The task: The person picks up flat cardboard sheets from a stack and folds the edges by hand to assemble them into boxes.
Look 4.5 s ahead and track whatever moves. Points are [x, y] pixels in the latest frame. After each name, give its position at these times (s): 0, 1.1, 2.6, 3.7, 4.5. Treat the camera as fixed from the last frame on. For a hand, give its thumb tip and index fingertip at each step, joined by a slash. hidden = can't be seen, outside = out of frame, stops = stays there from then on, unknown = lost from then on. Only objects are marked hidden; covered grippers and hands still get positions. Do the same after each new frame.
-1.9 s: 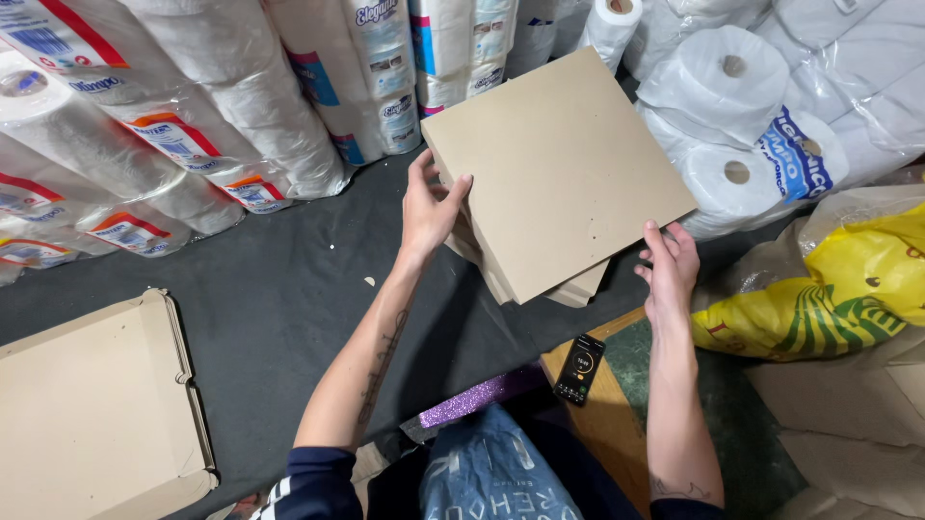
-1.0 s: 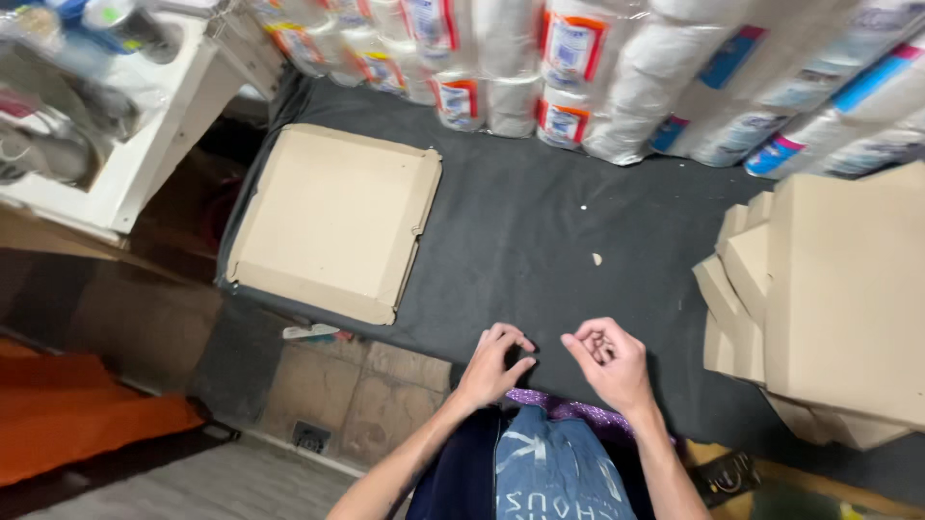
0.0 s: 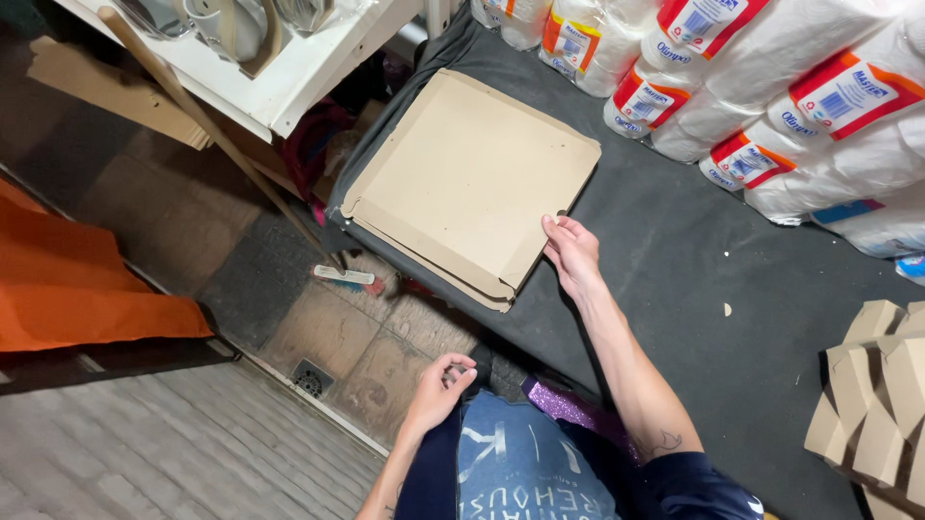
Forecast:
brown cardboard box sheet: [474, 181] [674, 332] [650, 296] [663, 290] [665, 289]
left hand: [473, 372]/[473, 368] [602, 271]/[607, 266] [688, 423]/[682, 417] [669, 404]/[653, 398] [661, 398]/[655, 397]
right hand: [545, 219]/[555, 222] [820, 410]/[837, 412] [723, 436]/[728, 437] [669, 436]/[671, 436] [667, 433]/[673, 433]

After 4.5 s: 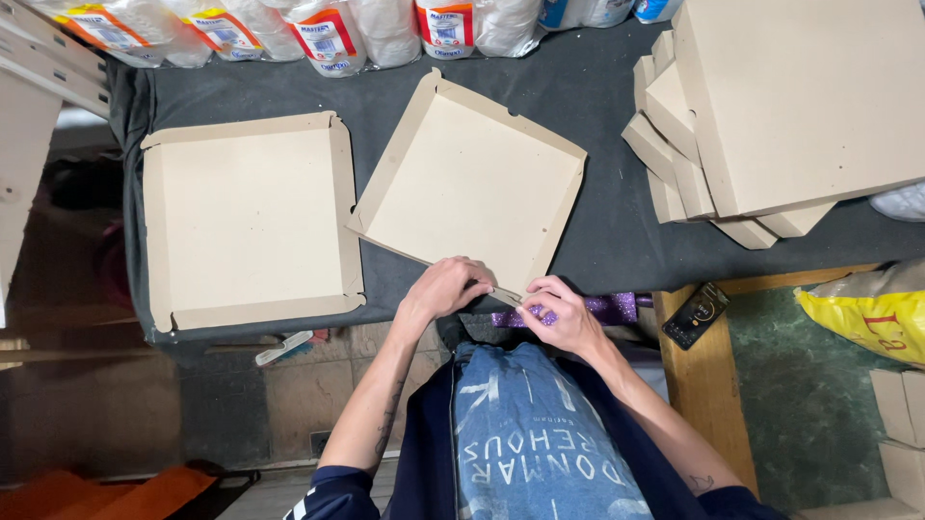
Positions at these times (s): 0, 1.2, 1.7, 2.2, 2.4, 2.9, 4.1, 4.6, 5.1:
brown cardboard box sheet: [471, 185] [470, 196] [469, 191] [467, 190] [470, 189] [480, 186] [471, 192] [506, 147] [606, 166]
left hand: [493, 289]/[492, 291] [506, 341]/[524, 297] [484, 295]/[478, 294] [493, 293]/[488, 293] [496, 291]/[491, 293] [478, 297]/[486, 291] [478, 296]/[472, 295] [382, 265]/[384, 245] [425, 203]/[455, 191]
right hand: [521, 312]/[524, 309] [526, 300]/[526, 277] [506, 313]/[513, 313] [517, 308]/[523, 308] [515, 303]/[516, 305] [538, 276]/[524, 268] [508, 310]/[522, 296] [591, 236]/[598, 219] [714, 240]/[737, 207]

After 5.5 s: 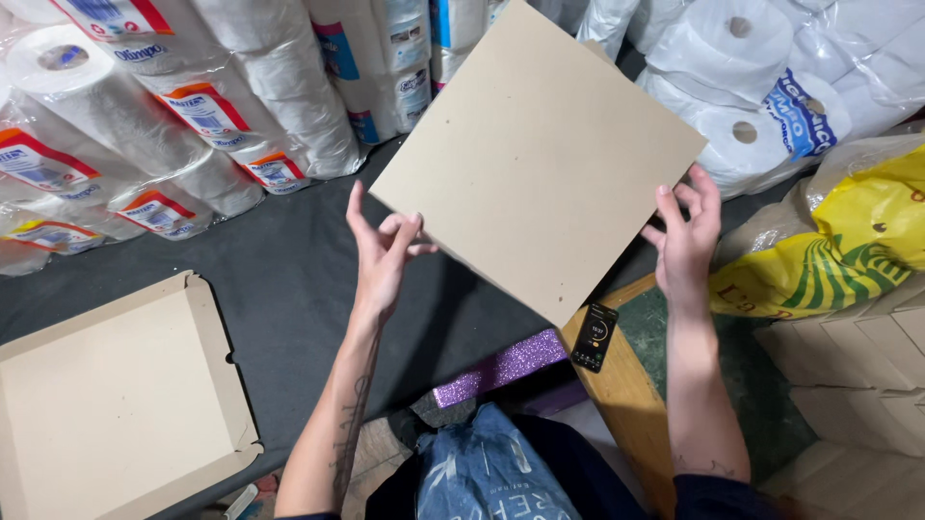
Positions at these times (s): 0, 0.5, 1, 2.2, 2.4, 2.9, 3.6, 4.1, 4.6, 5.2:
brown cardboard box sheet: [538, 162] [566, 142] [573, 130] [565, 155] stops
brown cardboard box sheet: [123, 404] [123, 404] [123, 404] [123, 404] [123, 404] [119, 409] [362, 380] [337, 335] [338, 322] [331, 316]
left hand: [414, 219]/[361, 188] [477, 170]/[438, 158] [487, 178]/[456, 167] [222, 482]/[172, 480] [214, 489]/[168, 488] [188, 508]/[141, 516] [241, 420]/[246, 414] [198, 396]/[177, 387] [281, 387]/[287, 364] [405, 378]/[403, 382]
right hand: [664, 189]/[696, 171] [667, 133]/[683, 135] [674, 131]/[678, 133] [278, 457]/[267, 451] [204, 448]/[205, 396] [193, 389]/[206, 375] [422, 325]/[408, 307] [444, 309]/[440, 294] [451, 377]/[446, 371] [431, 369]/[428, 356]

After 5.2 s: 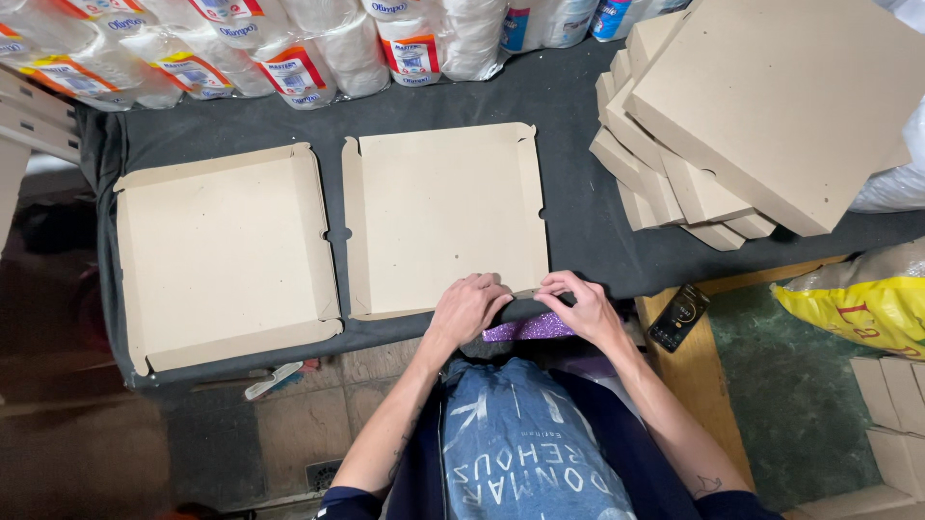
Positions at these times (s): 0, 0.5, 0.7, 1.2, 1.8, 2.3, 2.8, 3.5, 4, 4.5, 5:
brown cardboard box sheet: [445, 220] [442, 219] [445, 218] [458, 214] [458, 201] [453, 210] [434, 242] [442, 229] [441, 213] stops
left hand: [514, 299]/[505, 302] [493, 316]/[491, 303] [425, 321]/[426, 312] [464, 359]/[479, 324] [474, 308]/[458, 307] [433, 305]/[429, 300] [490, 367]/[502, 325] [471, 329]/[463, 329] [475, 308]/[469, 313] stops
right hand: [540, 297]/[542, 284] [544, 293]/[542, 277] [552, 286]/[543, 274] [526, 284]/[544, 246] [491, 326]/[500, 326] [534, 300]/[531, 295] [508, 333]/[506, 306] [498, 338]/[496, 331] [496, 318]/[505, 319] [505, 321]/[510, 321] [499, 315]/[504, 313]

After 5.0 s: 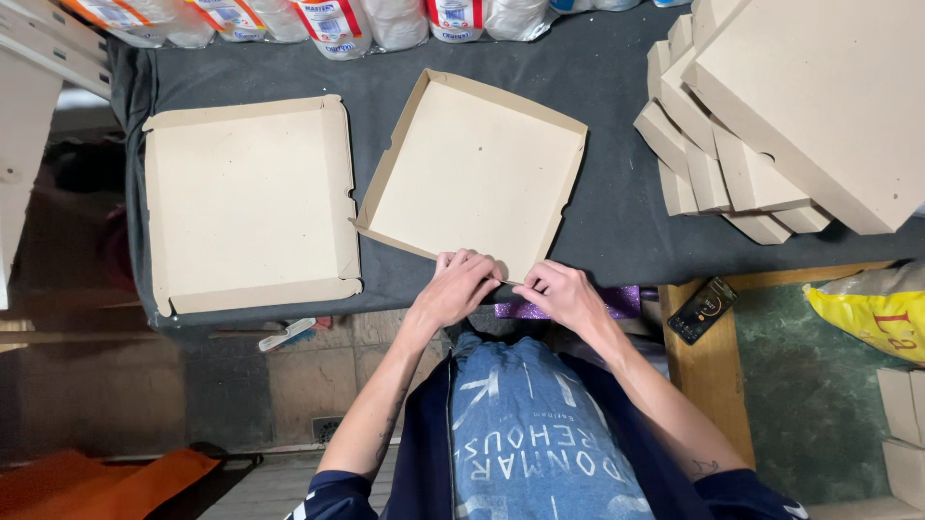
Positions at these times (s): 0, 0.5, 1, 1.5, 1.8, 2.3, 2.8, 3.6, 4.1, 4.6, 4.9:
brown cardboard box sheet: [473, 176] [496, 171] [493, 162] [496, 153] [499, 159] [467, 120] [661, 64] [883, 40] [762, 98] stops
left hand: [498, 285]/[494, 284] [464, 295]/[482, 283] [478, 264]/[473, 261] [491, 262]/[482, 262] [500, 269]/[498, 265] [359, 224]/[367, 182] [451, 156]/[421, 108] outside [497, 256]/[507, 246] [395, 358]/[404, 349] [367, 353]/[372, 342]
right hand: [524, 288]/[529, 287] [521, 285]/[505, 268] [499, 294]/[505, 292] [498, 274]/[506, 273] [553, 257]/[566, 251] [584, 201]/[570, 190] [777, 197]/[797, 163] outside [525, 211]/[530, 210] [337, 229]/[341, 205] [325, 227]/[337, 210]

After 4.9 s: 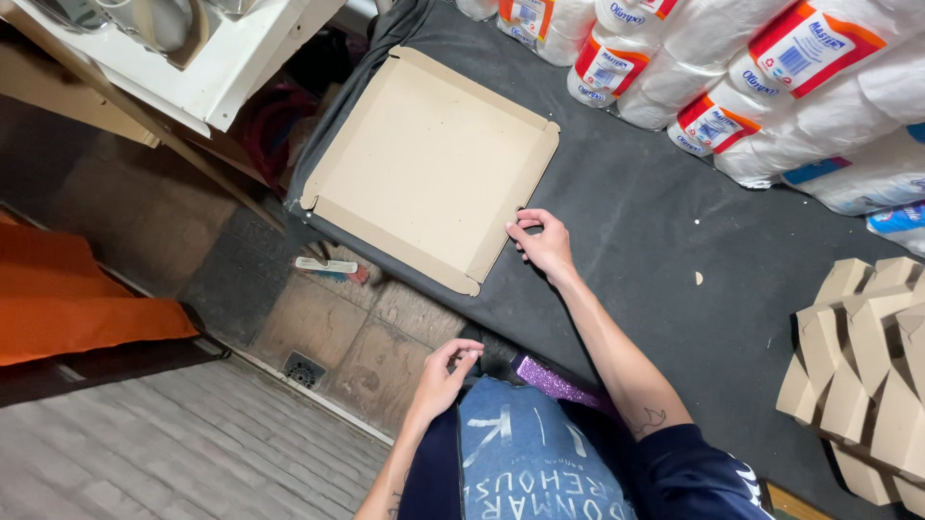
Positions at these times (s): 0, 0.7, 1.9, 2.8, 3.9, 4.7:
brown cardboard box sheet: [431, 169] [431, 169] [435, 162] [453, 203] [671, 299] [659, 312]
brown cardboard box sheet: hidden hidden hidden [573, 200] [484, 225] [425, 200]
left hand: [474, 354]/[483, 347] [467, 309]/[443, 269] [464, 278]/[470, 271] [379, 231]/[355, 227] [575, 260]/[590, 225] [499, 283]/[510, 264]
right hand: [507, 227]/[519, 218] [499, 241]/[516, 223] [497, 247]/[496, 256] [542, 262]/[548, 236] [852, 393]/[799, 350] [749, 383]/[765, 365]

